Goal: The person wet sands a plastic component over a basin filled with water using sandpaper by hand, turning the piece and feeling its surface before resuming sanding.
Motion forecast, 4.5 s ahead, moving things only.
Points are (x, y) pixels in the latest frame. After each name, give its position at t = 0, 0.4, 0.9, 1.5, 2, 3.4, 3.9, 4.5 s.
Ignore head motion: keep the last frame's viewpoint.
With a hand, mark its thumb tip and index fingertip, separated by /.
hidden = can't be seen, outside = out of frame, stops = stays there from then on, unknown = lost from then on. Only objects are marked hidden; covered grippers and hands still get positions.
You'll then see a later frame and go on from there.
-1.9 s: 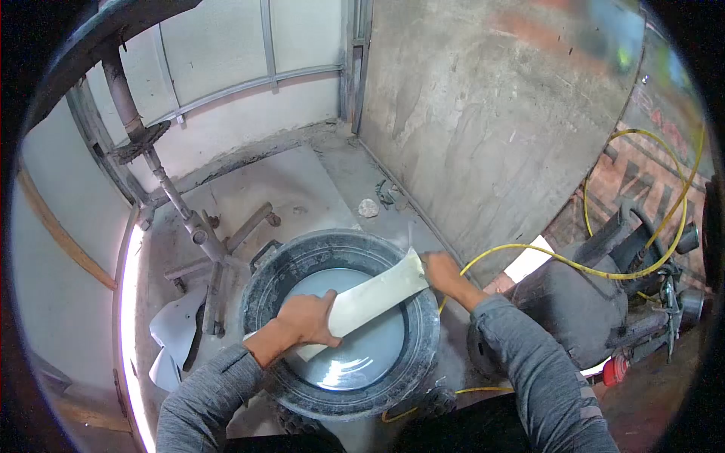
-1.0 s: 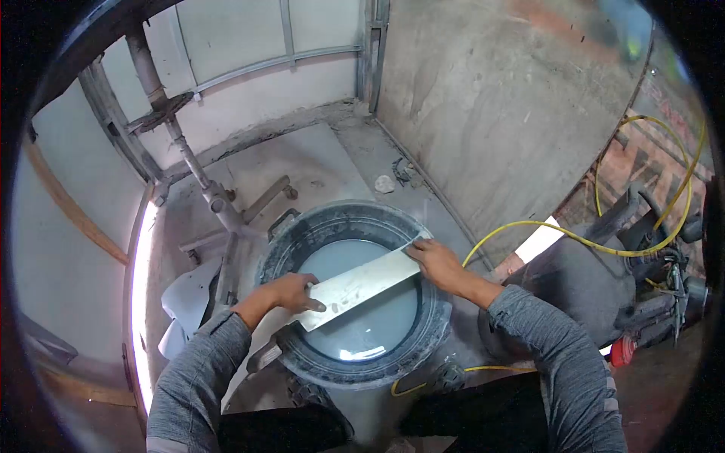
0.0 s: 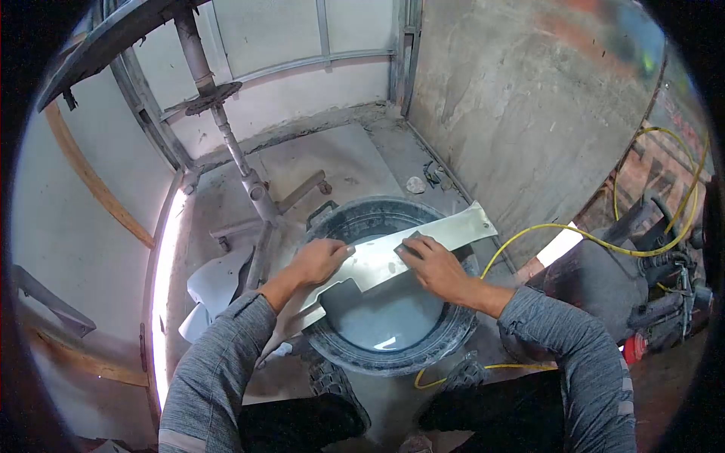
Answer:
long white plastic panel: (365, 264) (395, 268) (403, 262) (407, 251) (403, 246) (398, 257) stops
small dark sandpaper piece: (408, 242) (424, 268) (431, 260) (430, 250) (449, 228) (427, 249) stops
left hand: (351, 250)/(341, 256) (390, 252)/(379, 262) (397, 249)/(383, 259) (395, 239)/(388, 245) (393, 228)/(375, 240) (390, 241)/(371, 257) stops
right hand: (420, 269)/(403, 250) (433, 283)/(421, 269) (436, 275)/(428, 262) (436, 267)/(430, 252) (449, 244)/(447, 240) (423, 260)/(430, 256) stops

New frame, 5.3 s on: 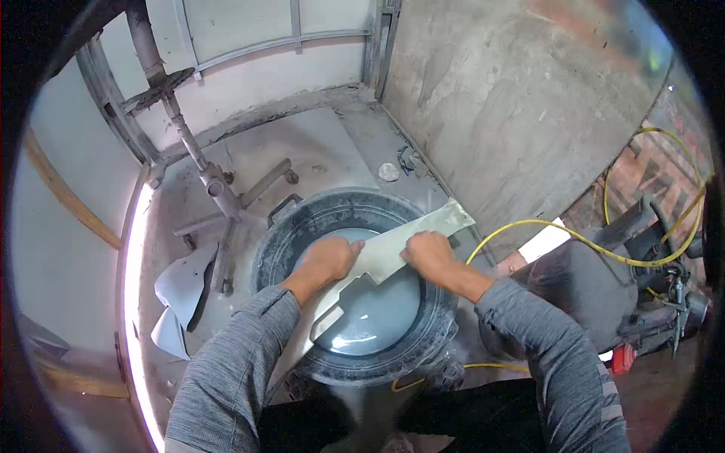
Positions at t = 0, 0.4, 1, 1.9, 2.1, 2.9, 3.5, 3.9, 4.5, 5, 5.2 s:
long white plastic panel: (368, 259) (368, 260) (368, 261) (368, 260) (368, 260) (363, 253) (361, 254) (351, 251) (335, 245) stops
small dark sandpaper piece: (404, 254) hidden hidden hidden hidden hidden hidden hidden (397, 308) (365, 234) (388, 274)
left hand: (363, 242)/(341, 257) (363, 243)/(339, 256) (363, 240)/(341, 254) (362, 243)/(338, 256) (360, 241)/(337, 255) (357, 235)/(333, 251) (353, 235)/(331, 252) (344, 234)/(321, 250) (327, 251)/(305, 257) (330, 251)/(306, 250) (326, 253)/(305, 250)
right hand: (404, 258)/(413, 253) (401, 260)/(410, 257) (403, 259)/(414, 255) (398, 253)/(411, 251) (398, 256)/(410, 254) (395, 252)/(408, 250) (392, 244)/(406, 241) (386, 240)/(400, 238) (391, 297)/(397, 294) (373, 233)/(369, 220) (390, 271)/(392, 269)

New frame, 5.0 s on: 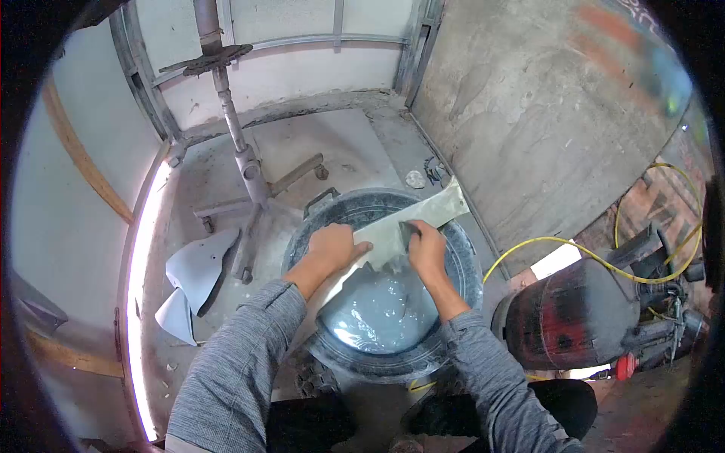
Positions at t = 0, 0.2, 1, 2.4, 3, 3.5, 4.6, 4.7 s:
long white plastic panel: (374, 241) (375, 242) (389, 278) (396, 264) (395, 265) (398, 262) (402, 254) (402, 254)
small dark sandpaper piece: (407, 233) (415, 276) (407, 243) (459, 237) (445, 248) (433, 256) (440, 243) (429, 260)
left hand: (373, 246)/(346, 243) (369, 248)/(345, 243) (367, 303)/(375, 260) (377, 290)/(383, 247) (377, 292)/(382, 248) (385, 286)/(384, 241) (385, 276)/(386, 233) (384, 277)/(387, 236)
right hand: (415, 234)/(411, 221) (418, 273)/(419, 271) (413, 244)/(405, 238) (463, 236)/(441, 219) (432, 276)/(415, 255) (429, 276)/(422, 259) (444, 260)/(440, 244) (429, 280)/(422, 262)

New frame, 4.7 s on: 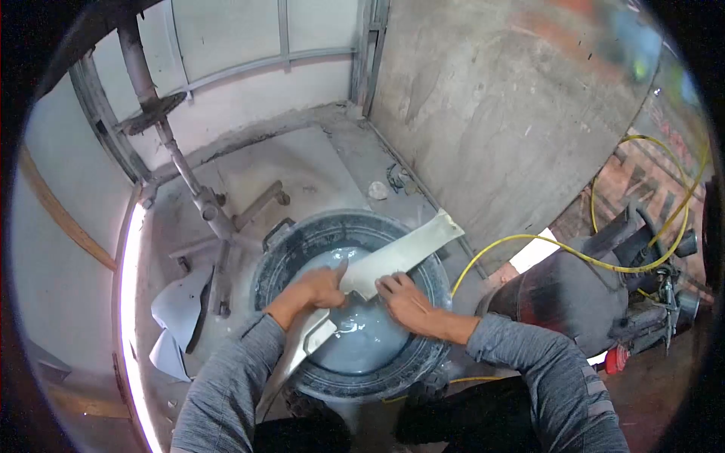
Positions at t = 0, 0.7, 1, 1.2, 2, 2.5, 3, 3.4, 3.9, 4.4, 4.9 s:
long white plastic panel: (359, 277) (348, 265) (367, 298) (367, 302) (372, 302) (375, 297) stops
small dark sandpaper piece: (386, 280) (379, 273) (410, 294) (401, 304) (413, 299) (416, 295) (416, 293) (404, 305) (404, 305) (404, 298) (396, 302)
left hand: (342, 303)/(343, 261) (327, 290)/(333, 257) (346, 322)/(355, 289) (345, 328)/(353, 289) (344, 326)/(345, 294) (347, 326)/(360, 281) (350, 327)/(360, 286) stops
right hand: (389, 299)/(380, 283) (387, 291)/(377, 274) (403, 310)/(399, 294) (398, 320)/(396, 303) (406, 317)/(406, 294) (400, 312)/(403, 289) (396, 316)/(397, 294) (393, 326)/(393, 304) (396, 320)/(395, 298) (399, 314)/(398, 292) (394, 318)/(395, 295)

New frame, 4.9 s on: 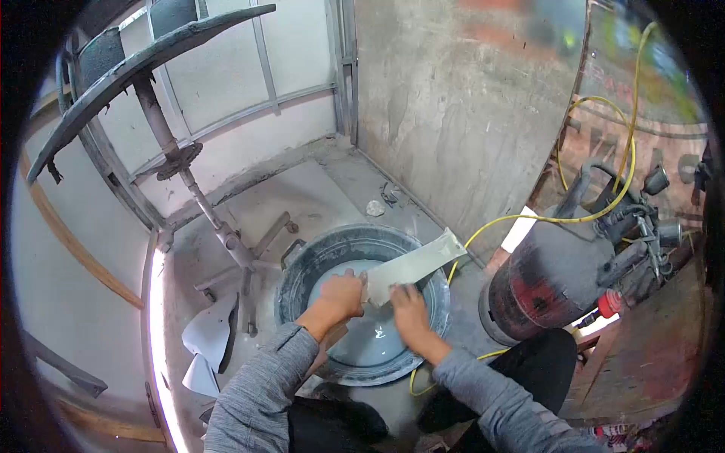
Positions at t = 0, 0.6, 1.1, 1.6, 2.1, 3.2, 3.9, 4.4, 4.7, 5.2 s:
long white plastic panel: (376, 282) (376, 283) (370, 285) (369, 289) (369, 287) (351, 293) (361, 293) (362, 289) stops
small dark sandpaper piece: (398, 290) (410, 283) (395, 289) (399, 286) (400, 283) (373, 299) (375, 291) (375, 292) (378, 290) (384, 283)
left hand: (358, 314)/(360, 280) (357, 311)/(360, 277) (355, 313)/(357, 276) (341, 313)/(364, 293) (354, 321)/(367, 308) (341, 318)/(336, 286) (363, 321)/(349, 291) (364, 319)/(351, 285) stops
right hand: (397, 304)/(395, 285) (407, 304)/(401, 282) (391, 315)/(382, 298) (399, 306)/(390, 286) (400, 305)/(392, 285) (378, 316)/(369, 304) (375, 304)/(369, 293) (376, 307)/(370, 296) (377, 306)/(370, 293) (379, 301)/(375, 287)

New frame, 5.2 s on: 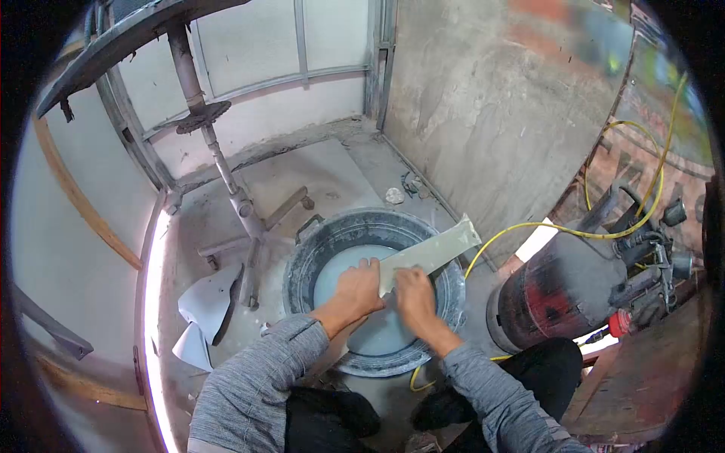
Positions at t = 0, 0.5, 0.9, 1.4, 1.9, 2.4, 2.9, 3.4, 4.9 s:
long white plastic panel: (385, 273) (386, 271) (383, 269) (385, 271) (387, 268) (391, 270) (385, 264) (386, 268) (371, 282)
small dark sandpaper piece: (406, 271) (408, 266) (398, 274) (404, 270) (405, 267) (425, 263) (396, 268) (400, 267) hidden
left hand: (380, 303)/(372, 263) (380, 304)/(371, 265) (378, 304)/(371, 265) (379, 303)/(371, 263) (381, 307)/(374, 267) (382, 303)/(375, 258) (379, 303)/(372, 262) (379, 305)/(372, 264) (345, 312)/(344, 272)
right hand: (397, 289)/(396, 274) (403, 284)/(399, 268) (393, 290)/(388, 275) (399, 289)/(395, 275) (399, 285)/(394, 270) (417, 280)/(412, 264) (392, 292)/(389, 275) (397, 285)/(392, 271) (469, 270)/(458, 262)

